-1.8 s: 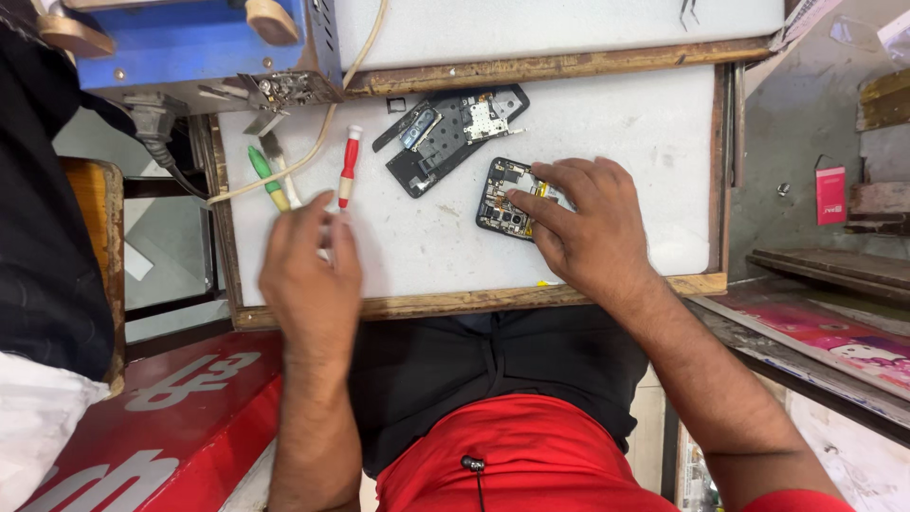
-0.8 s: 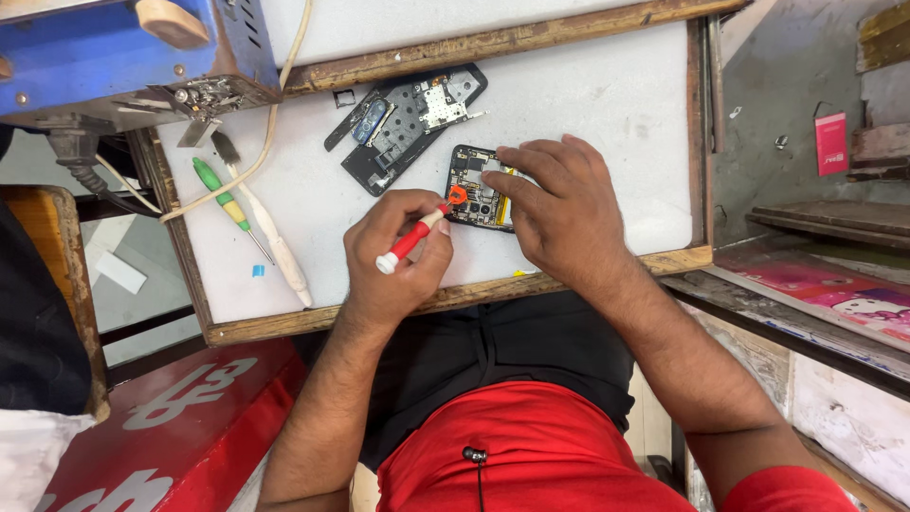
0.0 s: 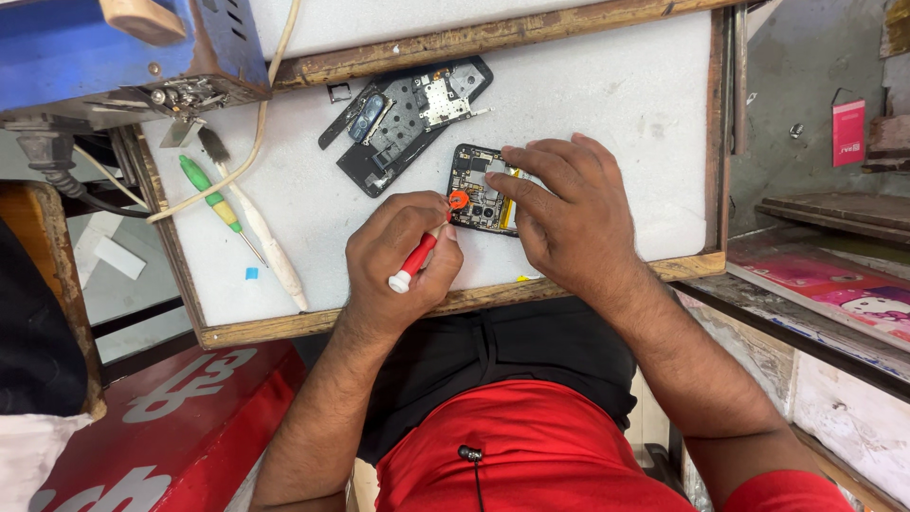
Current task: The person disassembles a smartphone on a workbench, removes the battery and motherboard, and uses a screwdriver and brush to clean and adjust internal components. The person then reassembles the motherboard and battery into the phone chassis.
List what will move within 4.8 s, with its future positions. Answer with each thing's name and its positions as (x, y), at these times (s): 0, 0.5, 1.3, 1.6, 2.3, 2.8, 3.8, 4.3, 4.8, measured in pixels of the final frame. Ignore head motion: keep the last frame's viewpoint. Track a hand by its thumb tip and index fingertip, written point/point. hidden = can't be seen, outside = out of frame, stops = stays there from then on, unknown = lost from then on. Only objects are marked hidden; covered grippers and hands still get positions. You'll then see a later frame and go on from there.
red and cream screwdriver: (424, 247) (417, 250) (417, 281) (417, 276) (341, 193) stops
white cleaning brush: (257, 223) (257, 223) (257, 223) (257, 223) (257, 223) (257, 223) (214, 250) (220, 263) (298, 110)
cream charging cable: (252, 156) (252, 156) (252, 156) (252, 156) (252, 156) (252, 156) (276, 177) (316, 172) (341, 62)
left hand: (447, 229)/(440, 220) (436, 232)/(432, 223) (434, 257)/(432, 251) (432, 255)/(426, 246) (224, 243)/(201, 207) (243, 216)/(211, 189) (230, 265)/(216, 220) (215, 278)/(217, 212) (337, 106)/(314, 65)
right hand: (525, 199)/(492, 179) (524, 200)/(491, 180) (523, 199)/(494, 183) (528, 205)/(498, 182) (529, 196)/(502, 180) (605, 160)/(583, 147) (590, 160)/(564, 147) stops

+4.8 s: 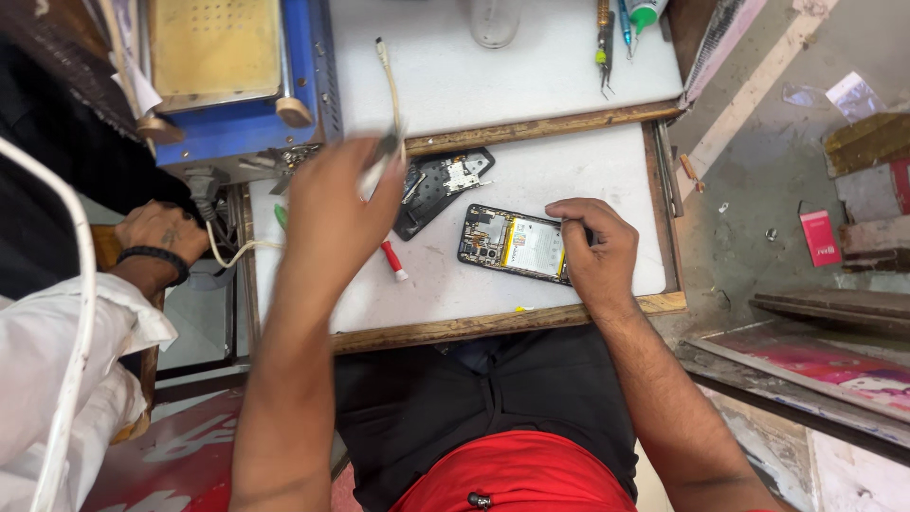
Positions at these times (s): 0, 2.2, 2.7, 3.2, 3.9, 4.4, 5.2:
white cleaning brush: (370, 176) hidden hidden hidden (500, 423) (449, 294) (415, 271)
cream charging cable: (400, 149) (345, 201) stops
right hand: (573, 219)/(554, 211) (579, 218)/(561, 208) (580, 218)/(560, 211) (579, 215)/(560, 206) (562, 227)/(545, 216) (521, 289)/(512, 232) (527, 293)/(522, 236)

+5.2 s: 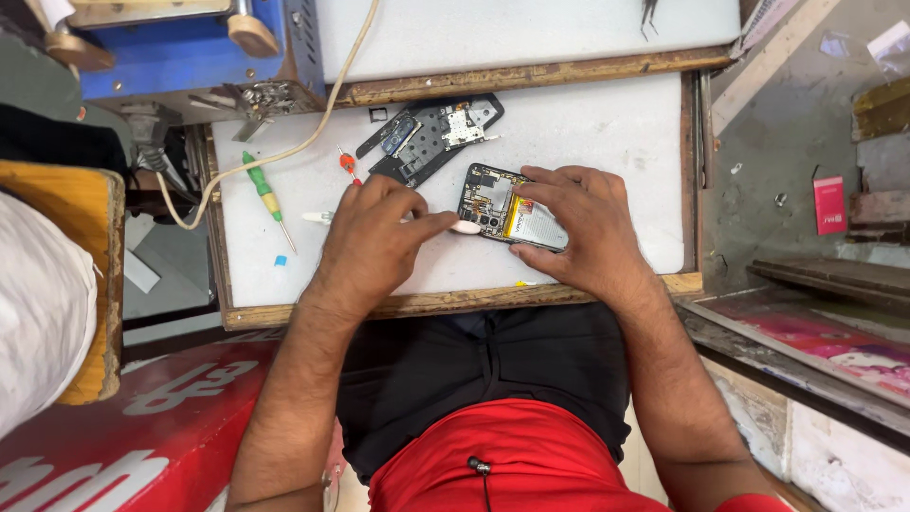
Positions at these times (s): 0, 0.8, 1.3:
white cleaning brush: (394, 222) (373, 262) (423, 253)
left hand: (424, 229)/(459, 221) (390, 270)/(409, 233) (437, 270)/(480, 235)

